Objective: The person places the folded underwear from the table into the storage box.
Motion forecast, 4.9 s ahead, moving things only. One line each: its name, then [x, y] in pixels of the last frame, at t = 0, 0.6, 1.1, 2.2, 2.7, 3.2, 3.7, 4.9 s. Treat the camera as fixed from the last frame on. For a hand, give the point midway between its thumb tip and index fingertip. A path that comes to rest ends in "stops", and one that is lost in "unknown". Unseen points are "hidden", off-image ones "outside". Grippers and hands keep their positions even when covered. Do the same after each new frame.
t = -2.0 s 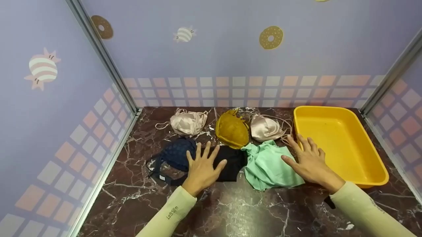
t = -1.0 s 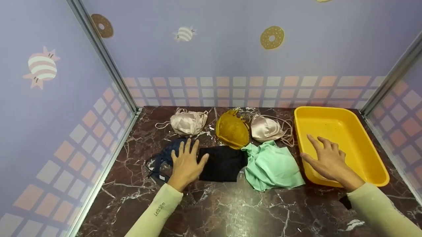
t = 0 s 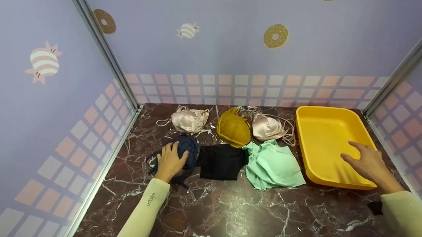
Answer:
navy blue patterned bra: [182, 151] [184, 151] [183, 151] [184, 149] [185, 145] [191, 129] [216, 115] [261, 119]
left hand: [181, 143] [173, 144] [169, 144] [171, 144] [173, 137] [176, 125] [194, 115] [237, 118]
right hand: [342, 145] [370, 155] [383, 167] [382, 168] [383, 168] [383, 168] [381, 167] [378, 167]

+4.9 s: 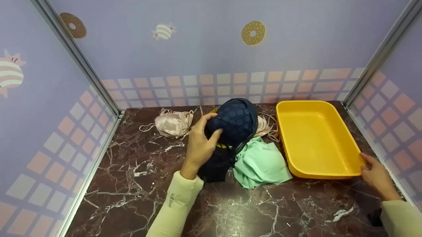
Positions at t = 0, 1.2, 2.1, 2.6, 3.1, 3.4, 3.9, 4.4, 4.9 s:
navy blue patterned bra: [235, 122] [316, 121] [316, 144] [303, 155] stops
left hand: [217, 120] [296, 116] [305, 134] [295, 144] [293, 141] [284, 137] [260, 134] [234, 137] [208, 142]

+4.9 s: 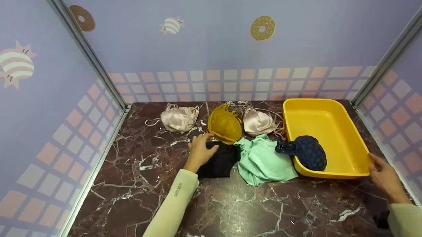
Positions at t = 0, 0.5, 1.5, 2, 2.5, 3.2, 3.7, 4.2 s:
black folded bra: [220, 160] [218, 159] [220, 159] [218, 154] [214, 144] [225, 133] [242, 128] [273, 126]
left hand: [214, 138] [208, 148] [209, 150] [209, 144] [206, 135] [215, 126] [231, 123] [262, 119]

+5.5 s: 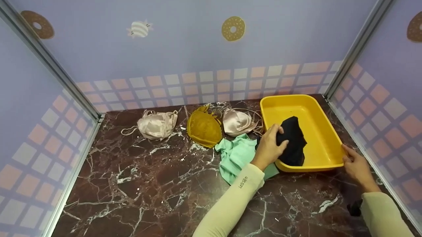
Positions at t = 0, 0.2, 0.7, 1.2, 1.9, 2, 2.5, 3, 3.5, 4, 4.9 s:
mint green bra: [240, 159] [240, 159] [240, 159] [240, 159] [240, 159] [240, 159] [249, 162] [252, 164] [244, 162] [230, 154] [234, 125]
left hand: [283, 133] [284, 137] [291, 142] [265, 131] [239, 140] [238, 142] [241, 147] [243, 148] [235, 146] [220, 141] [216, 121]

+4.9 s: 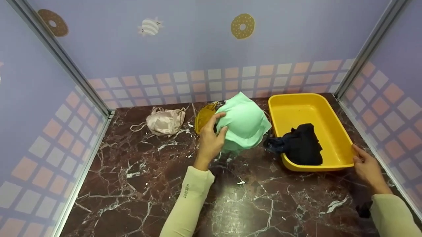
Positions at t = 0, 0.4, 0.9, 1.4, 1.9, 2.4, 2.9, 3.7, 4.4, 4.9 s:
mint green bra: [243, 122] [264, 117] [305, 121] [312, 139] [315, 147] [315, 148] [311, 147] stops
left hand: [225, 118] [242, 113] [286, 115] [300, 132] [310, 141] [308, 144] [261, 128] [200, 136] unknown

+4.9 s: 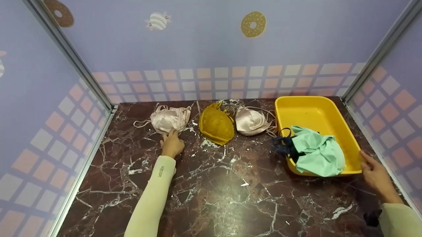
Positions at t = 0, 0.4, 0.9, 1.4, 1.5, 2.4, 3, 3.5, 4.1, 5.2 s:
pale pink satin bra: [169, 119] [174, 127] [176, 145] [179, 159] [179, 160] [181, 161] [181, 161] [183, 161] [184, 157] [213, 134]
left hand: [178, 132] [176, 140] [174, 159] [176, 172] [175, 168] [171, 151] [172, 152] [174, 152] [177, 148] [204, 131]

